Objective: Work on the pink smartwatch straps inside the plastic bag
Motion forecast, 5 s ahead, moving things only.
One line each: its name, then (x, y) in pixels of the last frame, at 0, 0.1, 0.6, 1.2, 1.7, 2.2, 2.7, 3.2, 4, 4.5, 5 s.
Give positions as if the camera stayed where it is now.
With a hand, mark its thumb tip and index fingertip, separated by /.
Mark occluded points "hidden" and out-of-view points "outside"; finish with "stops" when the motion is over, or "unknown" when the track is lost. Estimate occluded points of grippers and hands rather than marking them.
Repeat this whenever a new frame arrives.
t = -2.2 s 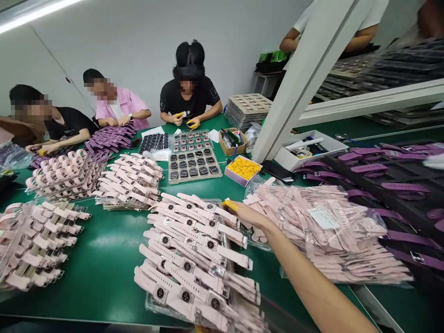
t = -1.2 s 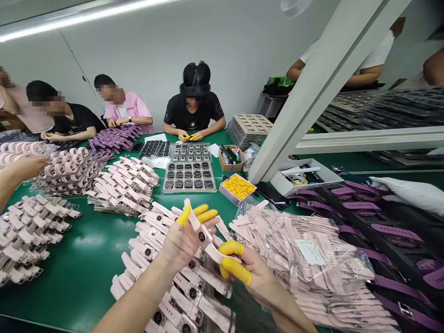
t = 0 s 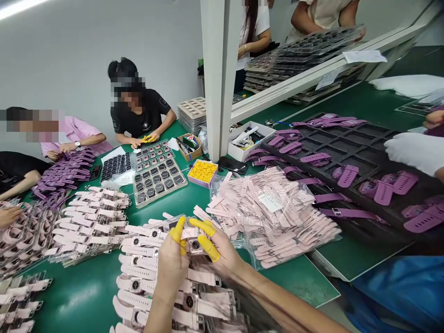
pink smartwatch with strap: (195, 244) (194, 245) (194, 236) (192, 234) (195, 247) (185, 254) (187, 257) (187, 258) (213, 250) (207, 251) (204, 253)
left hand: (182, 239)/(181, 219) (180, 239)/(181, 218) (183, 242)/(190, 221) (185, 242)/(187, 223) (194, 250)/(193, 224) (156, 236)/(170, 238) (161, 235)/(173, 241) (165, 237)/(178, 242) (200, 256)/(195, 231) (184, 251)/(184, 235) (185, 250)/(187, 262)
right hand: (200, 237)/(189, 225) (199, 236)/(193, 223) (199, 233)/(191, 224) (191, 234)/(191, 228) (192, 247)/(189, 240) (195, 257)/(190, 246) (198, 258)/(196, 248) unknown

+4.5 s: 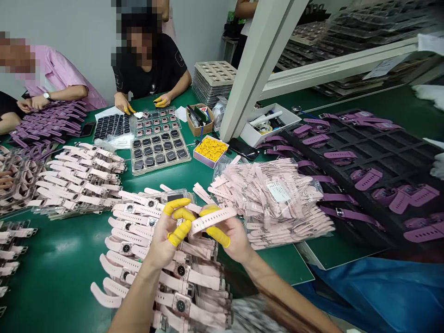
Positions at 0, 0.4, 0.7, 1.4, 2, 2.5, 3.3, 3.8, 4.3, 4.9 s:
pink smartwatch with strap: (202, 225) (202, 227) (208, 224) (207, 231) (204, 228) (212, 231) (215, 232) (207, 231) (207, 228) (203, 228)
left hand: (190, 224)/(191, 208) (191, 223)/(189, 235) (196, 219)/(194, 228) (207, 230)/(202, 232) (203, 225)/(200, 223) (206, 230)/(203, 236) (213, 228)/(208, 237) (207, 225)/(204, 234) (203, 217)/(200, 218) (200, 215)/(193, 214)
right hand: (207, 233)/(201, 222) (205, 233)/(202, 220) (213, 239)/(205, 218) (209, 241)/(203, 222) (207, 231)/(206, 224) unknown

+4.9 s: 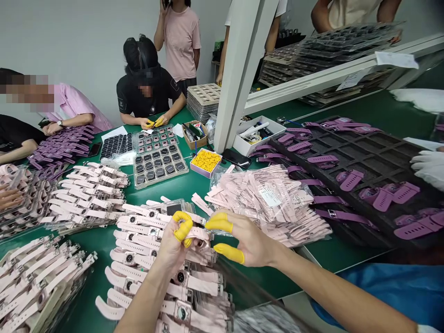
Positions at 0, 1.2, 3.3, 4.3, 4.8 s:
pink smartwatch with strap: (196, 232) (157, 210) hidden hidden hidden
pink smartwatch with strap: hidden hidden (190, 233) (194, 223) (196, 228)
left hand: (191, 220)/(188, 220) (134, 209)/(129, 212) (134, 235)/(134, 230) (182, 229)/(192, 217) (199, 233)/(199, 216)
right hand: (212, 247)/(206, 235) (174, 211)/(176, 208) (220, 250)/(216, 235) (193, 226)/(192, 217) (199, 227)/(192, 220)

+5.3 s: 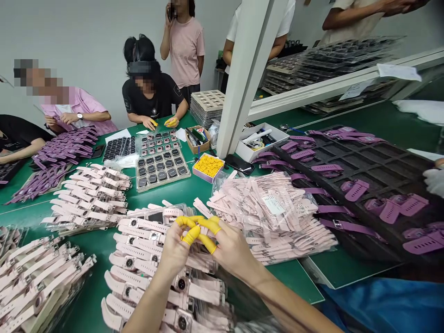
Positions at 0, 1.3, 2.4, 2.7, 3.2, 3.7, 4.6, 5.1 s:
pink smartwatch with strap: (195, 234) (191, 229) (186, 229) (186, 228) (195, 230) (208, 233) (203, 234) (208, 239)
left hand: (201, 227)/(195, 227) (187, 221)/(186, 223) (168, 214)/(169, 217) (168, 214)/(169, 216) (185, 229)/(186, 216) (201, 237)/(201, 219) (192, 233)/(192, 244) (204, 239)/(201, 246)
right hand: (203, 231)/(199, 226) (199, 234)/(198, 229) (201, 238)/(198, 229) (199, 239)/(199, 230) (202, 236)/(199, 233) (215, 234)/(213, 219) (207, 243)/(204, 230) (207, 252)/(200, 235)

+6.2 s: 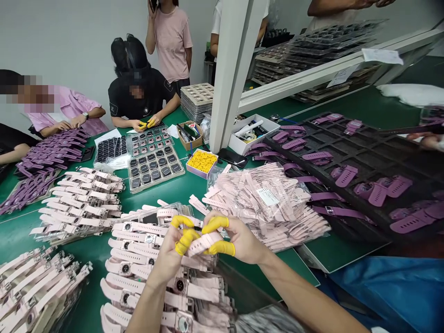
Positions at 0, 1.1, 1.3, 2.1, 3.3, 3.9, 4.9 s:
pink smartwatch with strap: (201, 240) (191, 246) (193, 247) (198, 250) (197, 242) (203, 245) (201, 242)
left hand: (195, 235)/(194, 231) (183, 229)/(182, 233) (191, 227)/(187, 232) (198, 228)/(188, 234) (205, 249)/(206, 240) (205, 240)/(203, 237) (200, 241)/(198, 228)
right hand: (210, 252)/(203, 236) (205, 254)/(198, 243) (204, 253)/(199, 250) (212, 254)/(209, 254) (216, 250)/(219, 255) (217, 252)/(216, 258) (211, 253)/(203, 240)

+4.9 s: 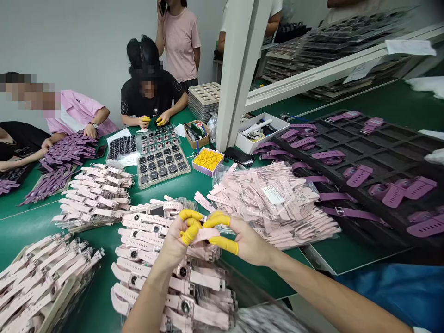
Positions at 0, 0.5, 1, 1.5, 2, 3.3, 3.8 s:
pink smartwatch with strap: (204, 232) (157, 207) (158, 211) (145, 214) hidden hidden hidden
left hand: (202, 230)/(201, 219) (152, 202)/(157, 202) (154, 207)/(158, 205) (132, 219)/(131, 217) (90, 221)/(93, 222) (154, 215)/(153, 211) (157, 219)/(173, 206)
right hand: (212, 241)/(205, 230) (229, 233)/(222, 219) (235, 237)/(228, 228) (238, 235)/(231, 226) (229, 229)/(221, 222) unknown

